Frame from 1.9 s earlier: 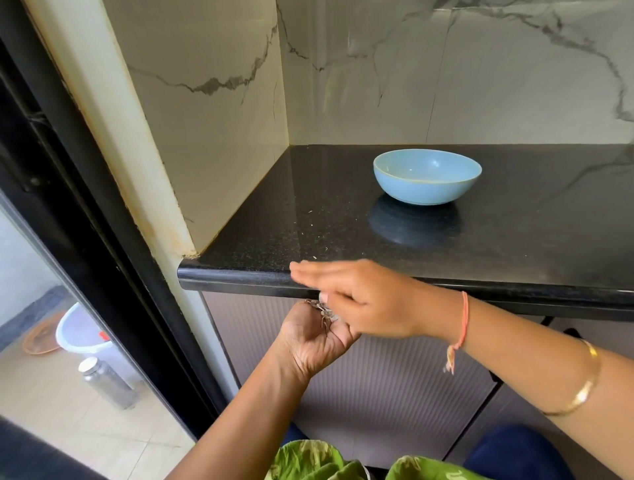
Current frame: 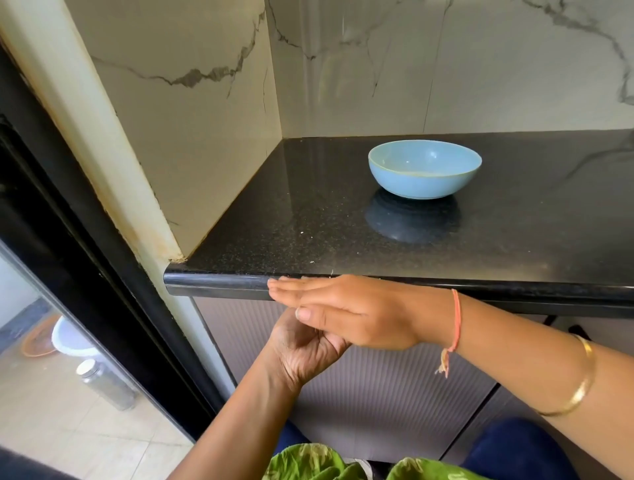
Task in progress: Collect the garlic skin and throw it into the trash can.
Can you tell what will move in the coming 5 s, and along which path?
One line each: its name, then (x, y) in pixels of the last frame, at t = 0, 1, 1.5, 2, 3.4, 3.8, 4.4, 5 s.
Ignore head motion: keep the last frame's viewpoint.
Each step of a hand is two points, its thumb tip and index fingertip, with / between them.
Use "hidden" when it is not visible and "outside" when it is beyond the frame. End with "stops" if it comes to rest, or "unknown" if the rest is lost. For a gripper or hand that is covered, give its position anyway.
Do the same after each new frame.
bunch of garlic skins: hidden hidden (327, 315) (328, 316) hidden hidden outside outside
right hand: (296, 313)/(272, 291) (300, 275)/(279, 280) (287, 269)/(289, 236) (320, 212)/(306, 208) unknown

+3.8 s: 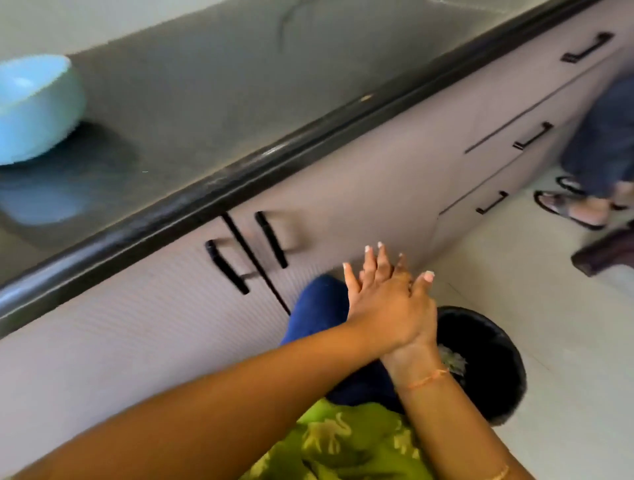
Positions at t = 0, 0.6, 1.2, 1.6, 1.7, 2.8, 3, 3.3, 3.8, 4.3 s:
light blue bowl: (25, 107) (25, 107) (25, 107) (25, 107) (25, 107) (25, 107) (25, 107) (25, 107) (13, 112) (2, 147)
left hand: (426, 272)/(401, 251) (506, 304)/(481, 291) (513, 299)/(501, 317) (502, 304)/(490, 321) (513, 292)/(501, 312) (151, 307)/(162, 306) outside outside outside outside

